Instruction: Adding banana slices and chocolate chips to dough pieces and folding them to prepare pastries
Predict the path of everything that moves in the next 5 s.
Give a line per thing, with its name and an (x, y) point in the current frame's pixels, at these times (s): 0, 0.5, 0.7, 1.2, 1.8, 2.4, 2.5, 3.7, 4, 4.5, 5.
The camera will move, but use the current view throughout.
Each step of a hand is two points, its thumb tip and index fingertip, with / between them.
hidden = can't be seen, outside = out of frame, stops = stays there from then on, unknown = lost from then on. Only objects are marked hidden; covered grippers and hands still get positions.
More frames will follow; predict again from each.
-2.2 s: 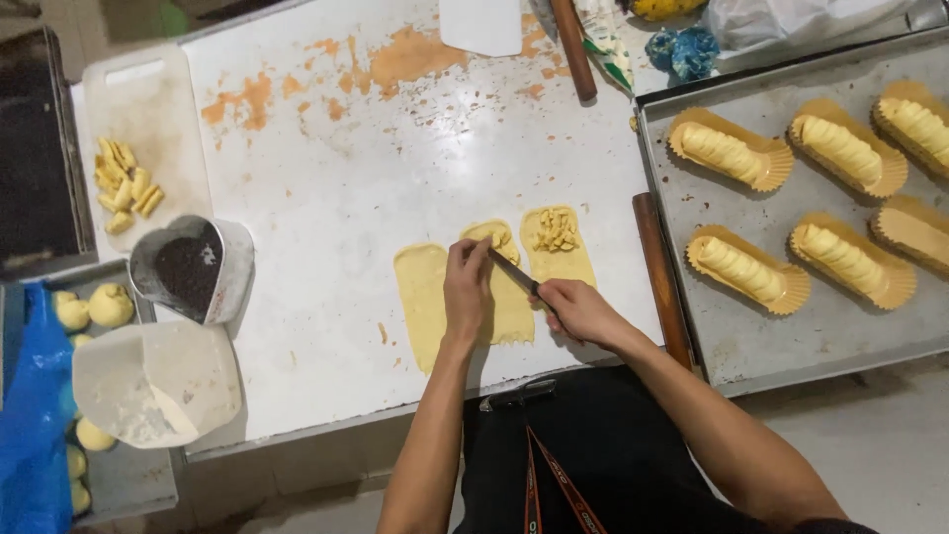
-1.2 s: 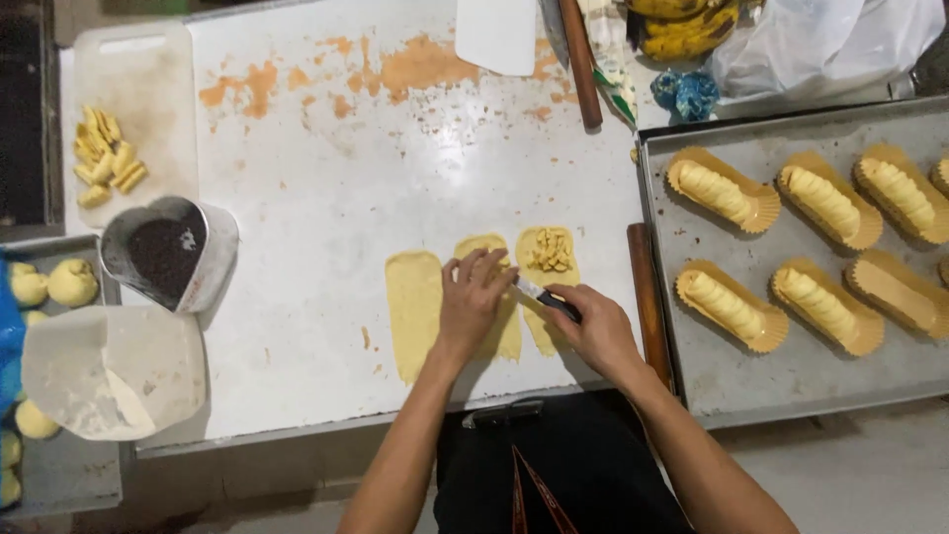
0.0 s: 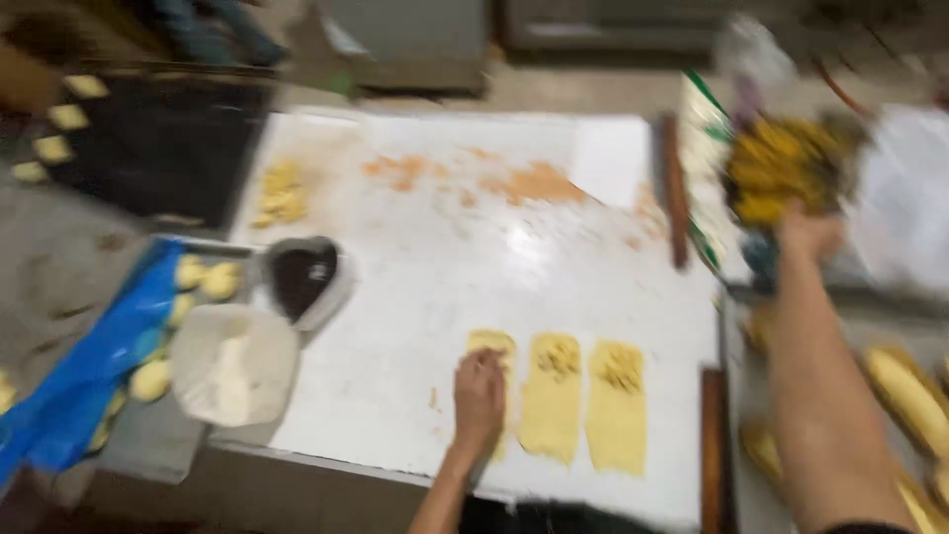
black-handled knife: (768, 259) (849, 178) (871, 171) (894, 196) (869, 203) (896, 207) (874, 219) (628, 265) (535, 305) (542, 320) (549, 335)
bunch of bananas: (783, 168) (783, 171) (781, 178) (782, 192) (791, 197) (794, 191) (795, 196) (788, 205) stops
single banana: hidden hidden hidden (840, 225) (824, 252) (821, 239) (802, 241) (583, 336) (503, 347) (479, 353) (458, 359)
left hand: (495, 370)/(501, 353) (497, 366)/(502, 349) (500, 365)/(506, 349) (506, 363)/(513, 346) (520, 365)/(525, 350) (511, 368)/(516, 351) (513, 365)/(517, 350) (544, 344)/(572, 334) (499, 359)/(497, 345) unknown
right hand: (798, 196)/(843, 223) (817, 188)/(843, 211) (834, 193)/(849, 209) (845, 210)/(836, 205) (827, 224)/(856, 236) (866, 220)/(856, 230) (840, 214)/(865, 235) (610, 314)/(615, 283) (511, 351)/(517, 329) unknown

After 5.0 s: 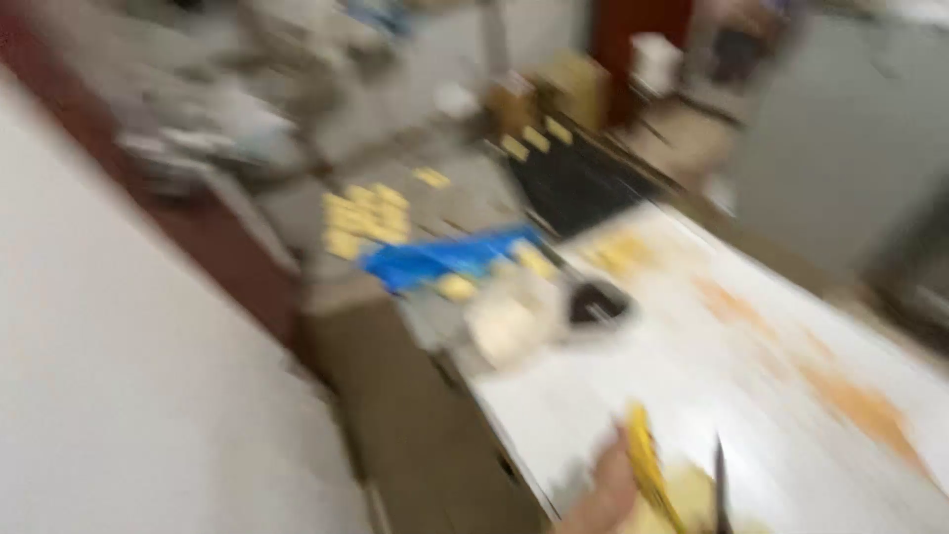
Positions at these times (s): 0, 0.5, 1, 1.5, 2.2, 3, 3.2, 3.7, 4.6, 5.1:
black-handled knife: (791, 508) (792, 527) outside outside outside outside outside outside outside outside
single banana: (644, 452) (760, 490) (777, 524) (775, 533) (722, 486) (736, 524) outside (731, 508) (701, 493) (733, 531)
banana peel: hidden hidden hidden hidden (773, 489) outside outside outside outside outside
left hand: (616, 412)/(652, 433) (776, 512)/(754, 462) (772, 501)/(780, 481) outside/(787, 512) (754, 505)/(720, 460) outside/(763, 515) outside (737, 506)/(756, 509) (703, 463)/(724, 470) outside/(733, 525)

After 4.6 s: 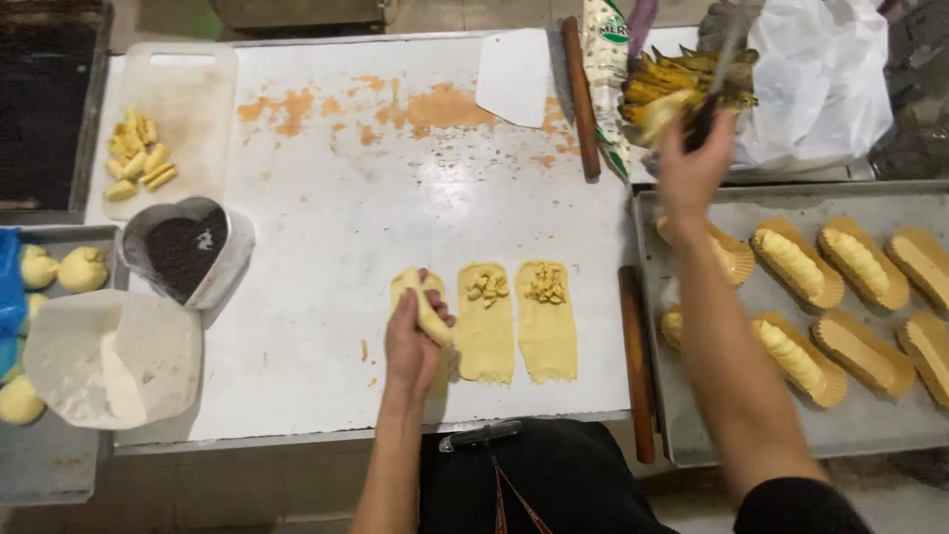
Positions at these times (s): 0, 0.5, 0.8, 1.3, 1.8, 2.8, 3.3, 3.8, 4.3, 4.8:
black-handled knife: (715, 86) (506, 324) (505, 335) (504, 330) (521, 331) (672, 83) (453, 307) (456, 319) (451, 320) (462, 311)
single banana: (426, 309) (460, 310) (467, 304) (466, 298) (454, 294) (424, 310) (419, 288) stops
banana peel: (664, 113) (645, 86) stops
left hand: (406, 290)/(423, 274) (467, 327)/(458, 302) (465, 317)/(462, 295) (463, 311)/(460, 292) (455, 301)/(453, 283) (408, 303)/(425, 286) (399, 280)/(421, 263) (411, 286)/(431, 270) (420, 290)/(433, 277) (421, 283)/(430, 268)
right hand: (664, 122)/(681, 108) (543, 300)/(530, 289) (516, 342)/(510, 345) (513, 340)/(512, 344) (524, 342)/(532, 338) (653, 100)/(669, 84) (467, 337)/(469, 337) (461, 343)/(470, 349) (461, 346)/(469, 352) (472, 341)/(473, 354)

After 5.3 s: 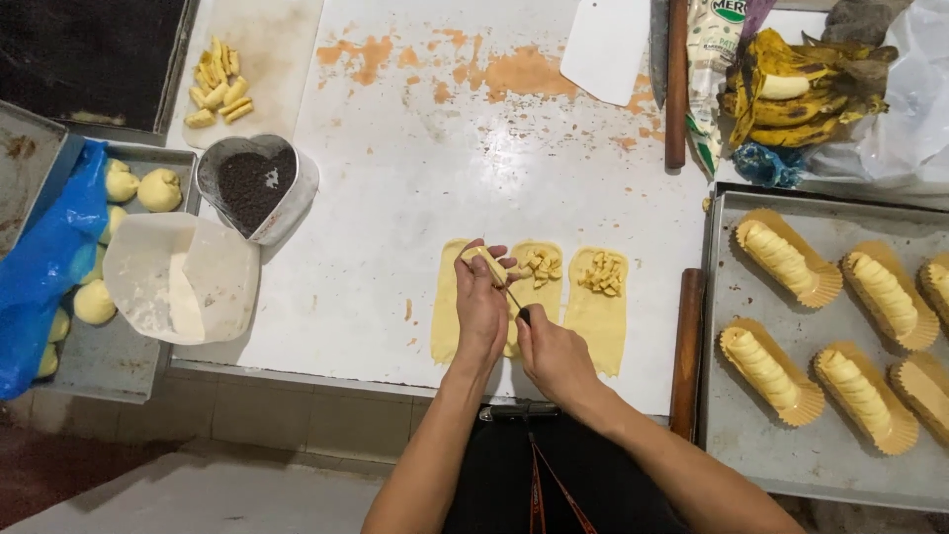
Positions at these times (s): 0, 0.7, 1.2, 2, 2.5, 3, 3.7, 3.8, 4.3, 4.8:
black-handled knife: (515, 301) (509, 307) (492, 294) (498, 297) (509, 295) (495, 301) (487, 288) stops
single banana: (486, 264) (481, 268) (460, 267) (458, 277) (465, 275) (460, 270) (453, 269) (456, 266) (452, 267) (446, 271)
left hand: (474, 257)/(478, 241) (490, 267)/(485, 251) (472, 261)/(468, 245) (448, 267)/(459, 256) (462, 268)/(457, 258) (463, 268)/(457, 257) (460, 266)/(452, 254) (462, 265)/(455, 254) (454, 267)/(452, 254) (451, 270)/(447, 256)
right hand: (522, 325)/(523, 328) (514, 326)/(524, 331) (500, 322)/(501, 339) (512, 308)/(511, 306) (518, 303)/(517, 300) (508, 305)/(512, 316) (499, 304)/(505, 318) (499, 303)/(506, 318) (496, 302)/(501, 318) (495, 298)/(497, 313)

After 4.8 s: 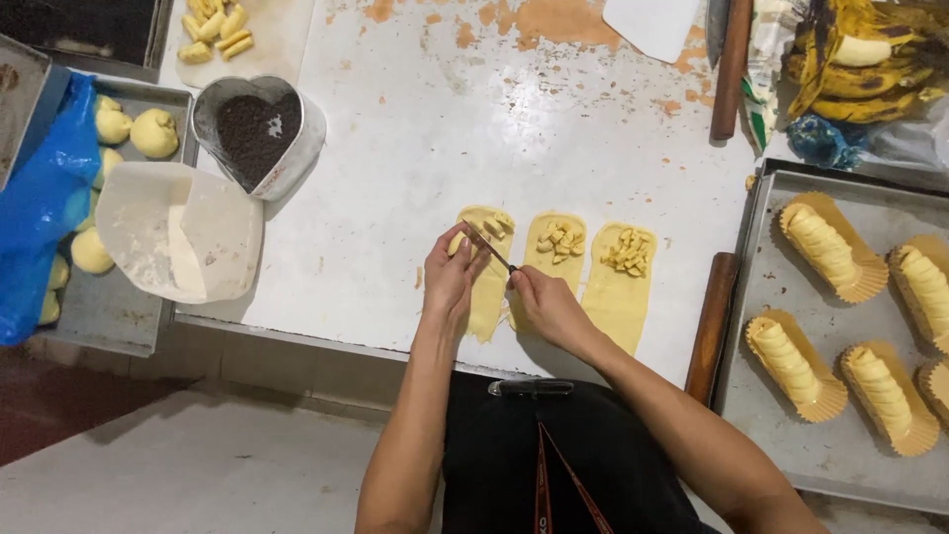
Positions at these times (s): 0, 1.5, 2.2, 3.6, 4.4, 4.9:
black-handled knife: (501, 260) (502, 260) (543, 266) (587, 290) (707, 290) (873, 191)
single banana: (460, 242) (484, 227) stops
left hand: (465, 241)/(460, 225) (466, 247)/(457, 225) (460, 217)/(465, 202) (577, 288)/(589, 255) (556, 263)/(547, 242) (579, 272)/(583, 255)
right hand: (511, 276)/(512, 291) (518, 277)/(506, 302) (552, 286)/(556, 273) (605, 322)/(598, 307) (704, 320)/(720, 305) (850, 226)/(869, 219)

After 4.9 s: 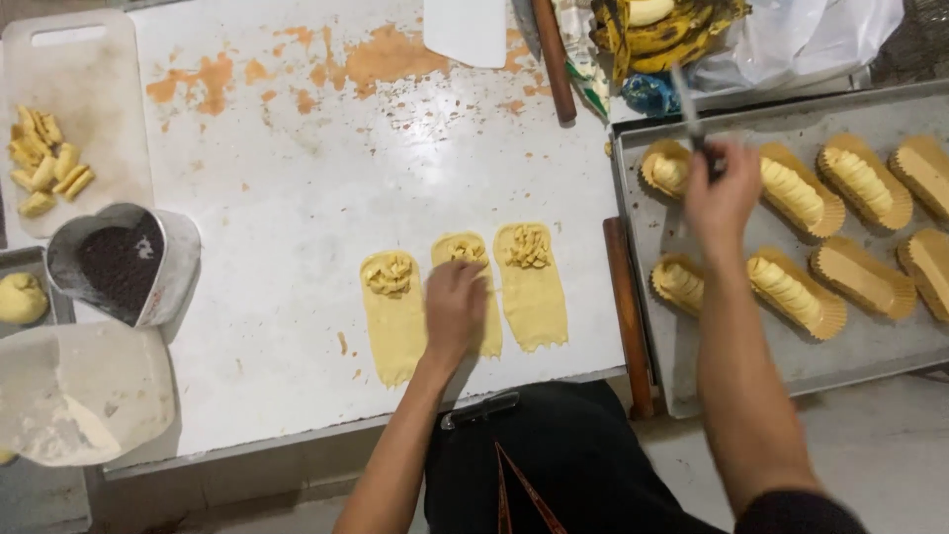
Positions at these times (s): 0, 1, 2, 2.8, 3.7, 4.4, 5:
black-handled knife: (695, 126) (673, 34) hidden hidden hidden hidden hidden
translucent plastic tub of sugar: (82, 393) (82, 393) (82, 393) (78, 404) (254, 332) (271, 328) (266, 331)
left hand: (486, 283)/(484, 266) (498, 248)/(503, 253) (350, 433)/(295, 429) (20, 432)/(14, 417) (202, 386)/(186, 334) (216, 366)/(202, 316) (210, 370)/(195, 319)
right hand: (692, 161)/(702, 150) (667, 69)/(684, 29) (513, 288)/(495, 266) (190, 449)/(187, 421) (276, 344)/(272, 327) (388, 272)/(385, 262) (420, 268)/(422, 258)

